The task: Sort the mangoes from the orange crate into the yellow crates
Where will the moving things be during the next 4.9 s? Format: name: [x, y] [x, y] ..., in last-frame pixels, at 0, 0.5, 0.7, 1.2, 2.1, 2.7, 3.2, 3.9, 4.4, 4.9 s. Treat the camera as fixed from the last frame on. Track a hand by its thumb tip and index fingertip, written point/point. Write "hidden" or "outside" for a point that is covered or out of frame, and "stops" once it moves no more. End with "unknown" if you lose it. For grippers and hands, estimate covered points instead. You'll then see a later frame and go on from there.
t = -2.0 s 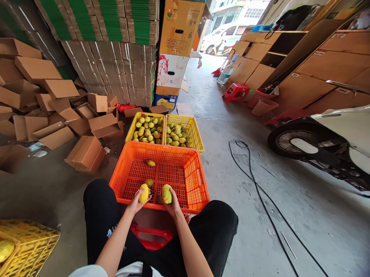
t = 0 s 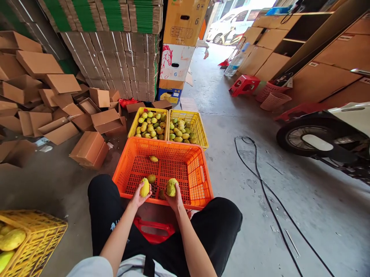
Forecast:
wrinkled yellow-green mango: [172, 187] [172, 190] [162, 174] hidden hidden hidden hidden hidden hidden hidden
light green mango: [151, 178] [151, 178] [151, 178] [151, 178] [151, 178] [151, 178] [154, 179] [146, 187] [149, 179] [151, 183]
dark green mango: [162, 194] [162, 194] [162, 194] [162, 194] [162, 194] [162, 194] [162, 196] [161, 194] [167, 180] [168, 186]
left hand: [145, 182]/[148, 181] [146, 180]/[152, 179] [145, 181]/[151, 180] [146, 181]/[151, 181] [159, 173]/[157, 174] [151, 189]/[147, 182] [155, 184]/[152, 176] [150, 191]/[145, 187] [151, 178]/[147, 178] [154, 180]/[151, 179]
right hand: [174, 182]/[171, 184] [175, 181]/[171, 186] [166, 162]/[163, 167] [167, 186]/[168, 184] [166, 196]/[166, 198] [163, 202]/[163, 194] [160, 201]/[160, 194] [161, 199]/[160, 193] [166, 176]/[167, 176] [170, 182]/[170, 181]

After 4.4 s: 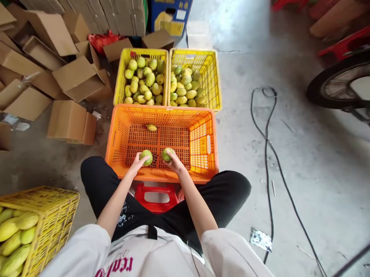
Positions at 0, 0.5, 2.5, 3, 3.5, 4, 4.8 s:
light green mango: [146, 158] [149, 164] [148, 166] [149, 165] [150, 167] [150, 166] [145, 164]
dark green mango: [167, 155] [168, 164] [168, 164] [171, 162] [172, 162] [172, 163] [169, 165]
left hand: [149, 156]/[145, 155] [152, 161]/[149, 158] [150, 164]/[146, 160] [146, 157]/[152, 159] [153, 165]/[151, 160] [148, 160]/[149, 159] [143, 157]/[145, 156]
right hand: [166, 152]/[166, 149] [170, 161]/[170, 158] [169, 156]/[169, 156] [175, 154]/[171, 156] [175, 153]/[171, 157] [175, 156]/[171, 158] [172, 155]/[167, 159]

